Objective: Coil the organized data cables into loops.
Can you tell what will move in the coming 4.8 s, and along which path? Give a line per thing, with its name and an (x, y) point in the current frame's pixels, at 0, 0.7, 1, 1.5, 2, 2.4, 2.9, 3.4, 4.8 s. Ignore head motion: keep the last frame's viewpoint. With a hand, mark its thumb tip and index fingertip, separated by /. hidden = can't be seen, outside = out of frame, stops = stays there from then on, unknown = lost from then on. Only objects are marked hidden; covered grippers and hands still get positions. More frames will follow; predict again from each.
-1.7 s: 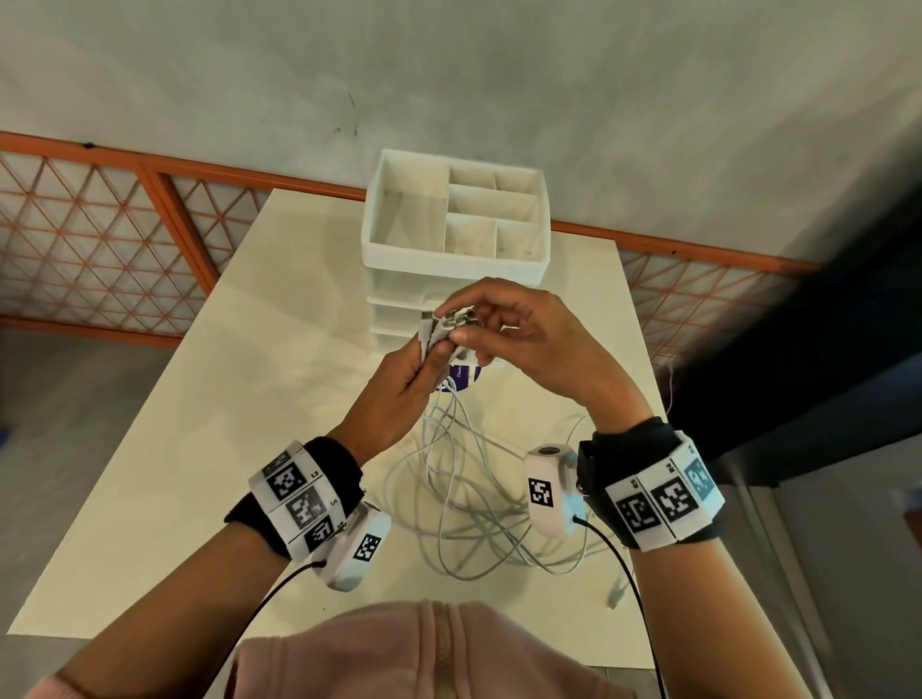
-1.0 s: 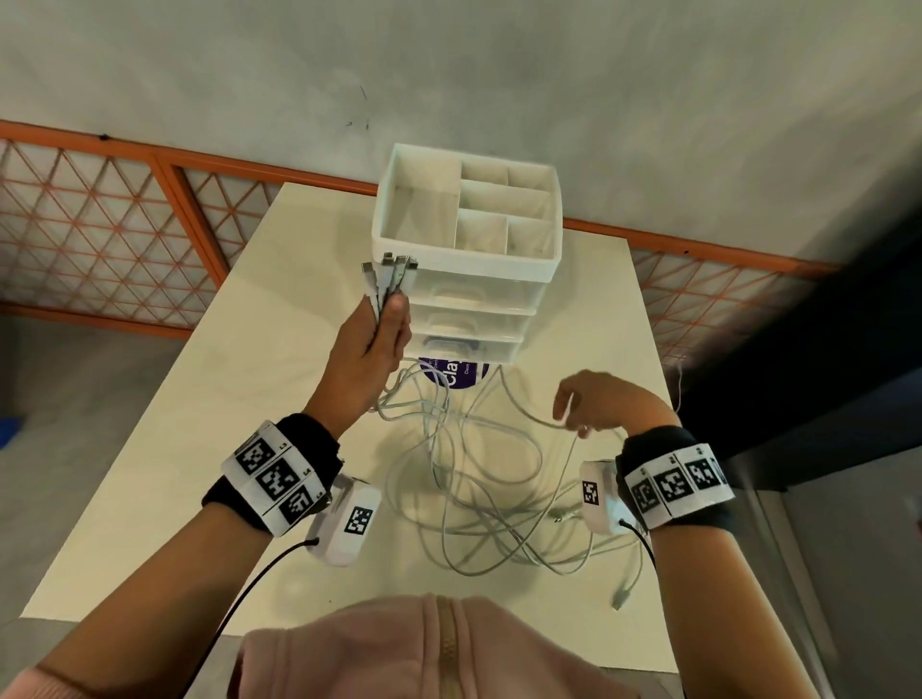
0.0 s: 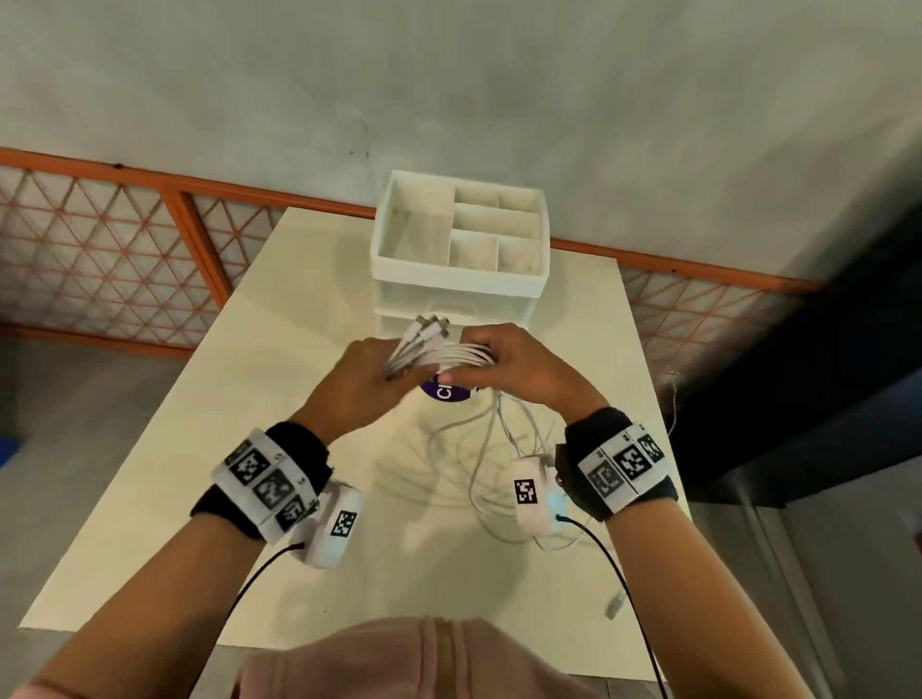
bundle of white data cables: (464, 356) (456, 341) (456, 338) (432, 300) (403, 394) (411, 406) (418, 412) (424, 409) (448, 359)
left hand: (435, 369)/(419, 379) (392, 296)/(374, 319) (397, 292)/(388, 316) (347, 314)/(335, 306) (379, 319)/(385, 358) (398, 331)/(412, 362) (414, 344)/(425, 363) (423, 350)/(422, 369) (355, 288)/(347, 343)
right hand: (442, 380)/(450, 370) (542, 415)/(526, 399) (416, 373)/(424, 375) (523, 424)/(546, 412) (399, 323)/(378, 310) (415, 319)/(406, 286) (410, 317)/(397, 291) (422, 306)/(420, 308) (451, 345)/(468, 402)

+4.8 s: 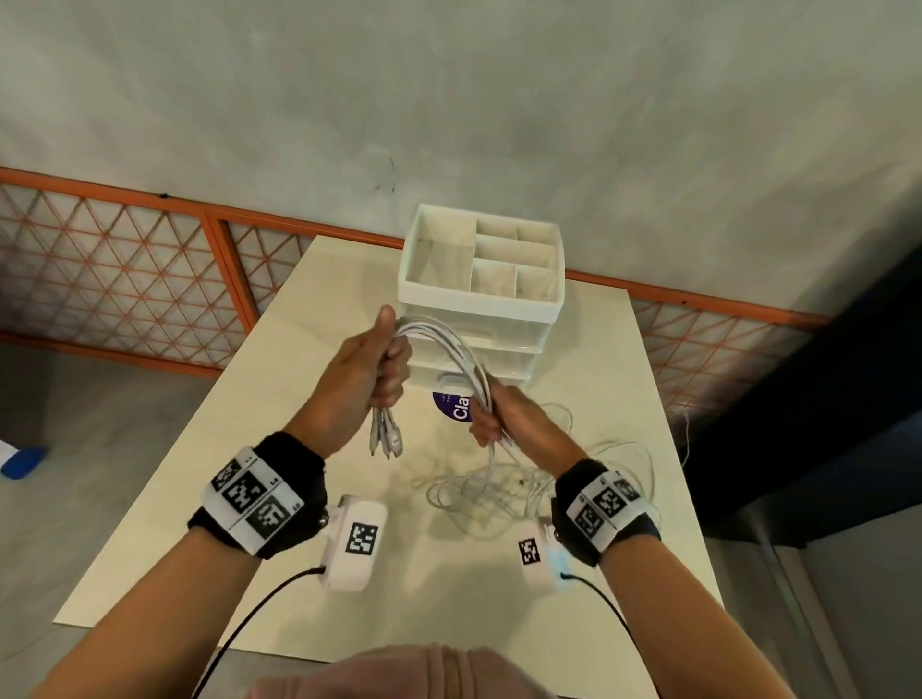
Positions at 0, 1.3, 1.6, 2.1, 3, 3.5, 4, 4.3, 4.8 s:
bundle of white data cables: (473, 375) (437, 419) (437, 418) (439, 419) (426, 407) (412, 424) (460, 394) stops
left hand: (393, 307)/(383, 356) (467, 372)/(443, 377) (470, 374)/(463, 394) (481, 374)/(445, 406) (367, 306)/(381, 332) (421, 317)/(402, 351) (480, 340)/(485, 370) (481, 342)/(484, 391) (458, 346)/(491, 407)
right hand: (473, 362)/(488, 417) (452, 337)/(440, 347) (451, 332)/(442, 323) (458, 337)/(456, 331) (444, 451)/(462, 469) (480, 427)/(479, 443) (466, 393)/(489, 358) (461, 392)/(489, 347) (481, 344)/(502, 385)

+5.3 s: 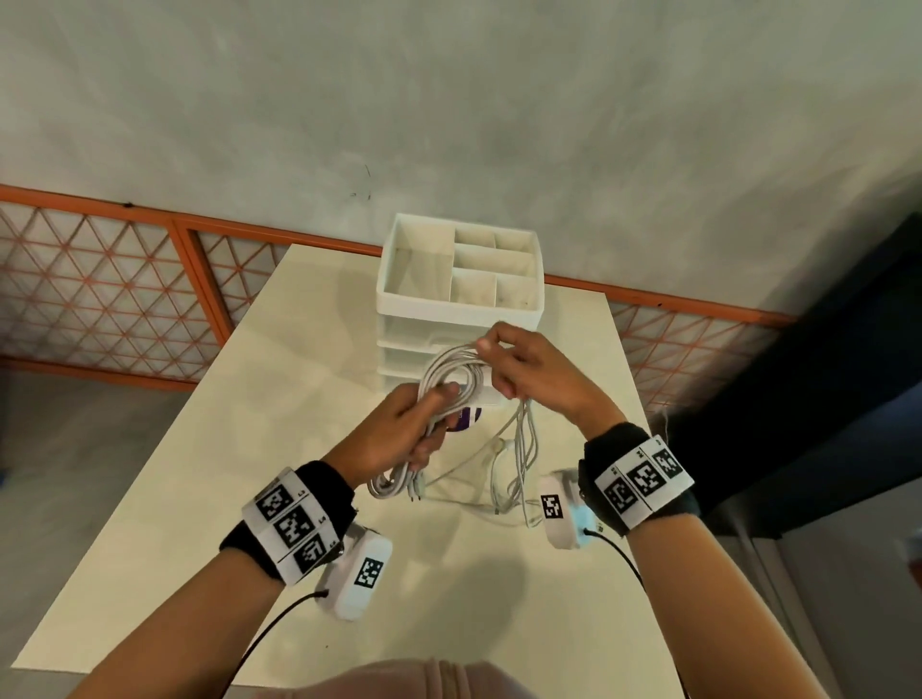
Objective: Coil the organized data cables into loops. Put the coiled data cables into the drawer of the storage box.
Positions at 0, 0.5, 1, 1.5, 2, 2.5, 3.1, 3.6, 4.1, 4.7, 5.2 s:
bundle of white data cables: (439, 404) (437, 404) (399, 369) (404, 385) (398, 388) (429, 395) (450, 401) (439, 406) (461, 421) (467, 418) (457, 393)
left hand: (454, 384)/(447, 424) (459, 363)/(461, 401) (400, 325)/(416, 365) (394, 319)/(405, 347) (372, 315)/(385, 345) (450, 333)/(444, 368) (475, 354)/(477, 413) (468, 368)/(451, 423) (473, 381)/(466, 431) (489, 390)/(479, 423) (473, 344)/(480, 387)
right hand: (474, 340)/(485, 363) (464, 366)/(427, 375) (445, 396)/(441, 380) (421, 434)/(399, 395) (466, 449)/(437, 435) (483, 416)/(491, 403) (458, 417)/(493, 351) (497, 383)/(521, 409) (459, 345)/(474, 377) (483, 330)/(501, 351) (486, 354)/(475, 385)

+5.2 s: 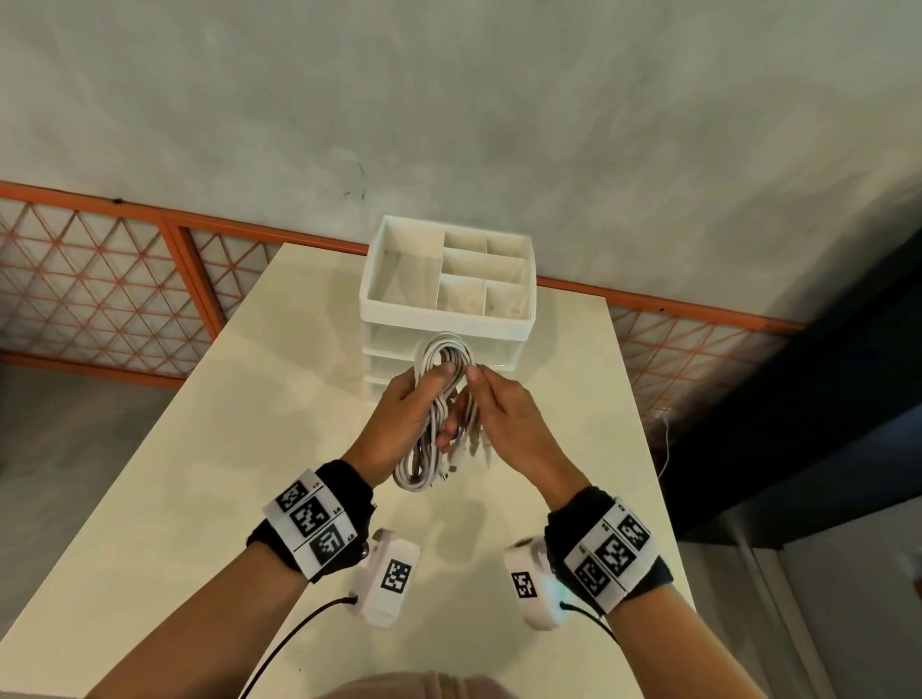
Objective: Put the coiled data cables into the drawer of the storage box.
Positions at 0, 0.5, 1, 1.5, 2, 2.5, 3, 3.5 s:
bundle of white data cables: (436, 411) (432, 401) (424, 401) (436, 393) (445, 420) (453, 430) (468, 459) (510, 454)
left hand: (454, 360)/(460, 406) (445, 351)/(459, 369) (431, 351)/(449, 366) (452, 352)/(466, 373) (467, 404)/(467, 386) (434, 324)/(442, 366) (466, 369)/(451, 403) (418, 350)/(433, 376)
right hand: (469, 369)/(456, 401) (452, 381)/(440, 365) (441, 381)/(429, 368) (409, 406)/(420, 383) (428, 452)/(424, 446) (421, 448)/(439, 451) (441, 458)/(465, 482) (491, 458)/(505, 481)

